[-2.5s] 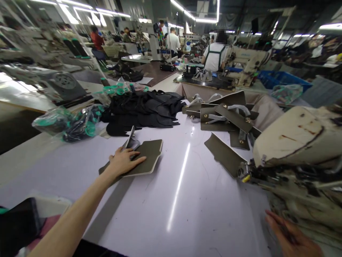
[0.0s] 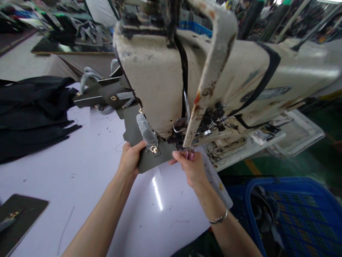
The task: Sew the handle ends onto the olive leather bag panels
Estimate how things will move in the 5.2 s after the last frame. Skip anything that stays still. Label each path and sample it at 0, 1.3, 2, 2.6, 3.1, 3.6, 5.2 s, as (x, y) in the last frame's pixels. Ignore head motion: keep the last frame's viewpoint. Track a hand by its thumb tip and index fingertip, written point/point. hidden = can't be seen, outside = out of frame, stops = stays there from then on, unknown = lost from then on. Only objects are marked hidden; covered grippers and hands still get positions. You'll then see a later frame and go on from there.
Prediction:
olive leather panel with wrapped handle: (145, 137) (144, 133) (137, 131) (125, 134) (121, 174) (123, 184) (148, 169)
pink thread snips: (190, 153) (180, 154) (177, 152) (177, 152) (187, 149) (186, 153) hidden
left hand: (151, 142)/(146, 136) (151, 136)/(146, 130) (147, 134)/(143, 129) (144, 141)/(138, 137) unknown
right hand: (173, 151)/(171, 161) (166, 147)/(176, 161) (166, 144)/(165, 154) (167, 145)/(166, 155) (171, 147)/(175, 156) (175, 152)/(180, 163) unknown

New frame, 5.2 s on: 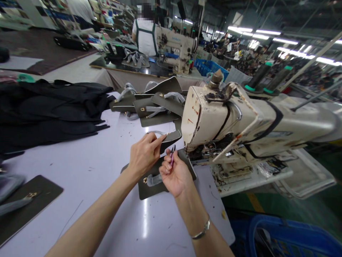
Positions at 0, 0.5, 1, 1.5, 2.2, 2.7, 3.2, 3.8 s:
olive leather panel with wrapped handle: (159, 178) (159, 178) (159, 178) (159, 178) (166, 176) stops
olive leather panel with wrapped handle: (163, 142) (163, 141) (139, 95) (151, 99) stops
pink thread snips: hidden (171, 156) (169, 168) (204, 174) (205, 170) (203, 169) (206, 169) (201, 179)
left hand: (160, 142)/(165, 136) (158, 142)/(163, 136) (158, 102)/(164, 90) (192, 205)/(192, 209) (185, 179)/(184, 189) (185, 178)/(185, 182) unknown

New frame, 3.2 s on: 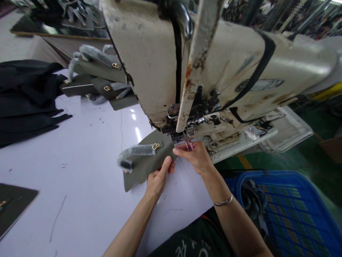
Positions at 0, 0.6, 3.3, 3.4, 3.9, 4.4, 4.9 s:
olive leather panel with wrapped handle: (148, 158) (147, 158) (131, 147) (130, 148) (124, 153) (136, 171) (163, 175)
pink thread snips: (189, 144) (186, 154) (176, 144) (176, 144) (174, 143) (175, 143) (182, 141)
right hand: (172, 150)/(174, 151) (174, 153)/(175, 163) (164, 139)/(161, 146) (164, 139)/(160, 146) (163, 136)/(162, 148) (164, 137)/(162, 146) (166, 140)/(165, 144)

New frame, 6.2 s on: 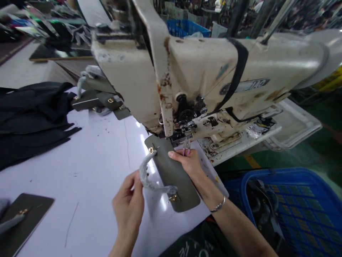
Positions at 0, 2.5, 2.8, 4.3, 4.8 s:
olive leather panel with wrapped handle: hidden (168, 161) (167, 161) (147, 151) (146, 150)
left hand: (143, 177)/(147, 176) (161, 140)/(160, 142) (165, 141)/(164, 141) unknown

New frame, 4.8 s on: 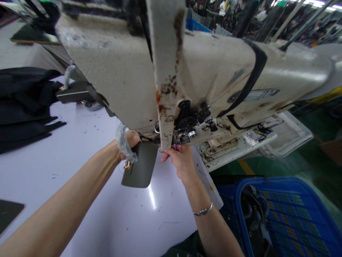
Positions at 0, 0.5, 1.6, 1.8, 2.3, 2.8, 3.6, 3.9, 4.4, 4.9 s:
olive leather panel with wrapped handle: (139, 154) (140, 153) (151, 157) (151, 157) (151, 155) (151, 157) (154, 156) (154, 156) (151, 152) (149, 147)
pink thread snips: (177, 147) (177, 147) (176, 149) (176, 150) (176, 149) (177, 149) (184, 142) (184, 141) (182, 143) (181, 146)
right hand: (162, 146)/(161, 151) (162, 146)/(162, 152) (159, 149)/(162, 153) (158, 148)/(161, 152) (158, 147)/(163, 149) (158, 146)/(162, 147) (171, 147)/(183, 155) (172, 148)/(180, 150) (170, 145)/(182, 155) (167, 148)/(179, 157)

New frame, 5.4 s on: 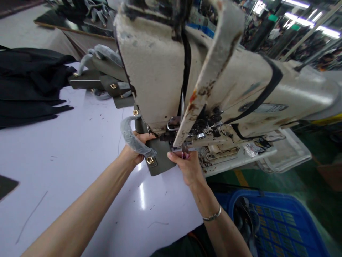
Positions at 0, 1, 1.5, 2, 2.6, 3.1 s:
olive leather panel with wrapped handle: (151, 141) (143, 134) (141, 134) (137, 130) (127, 139) (133, 159)
pink thread snips: (184, 153) (176, 156) (174, 152) (169, 152) (174, 152) (179, 154)
right hand: (167, 155)/(175, 162) (161, 150)/(161, 159) (161, 144)/(159, 152) (158, 143)/(156, 157) (162, 145)/(161, 157) (166, 151)/(163, 158)

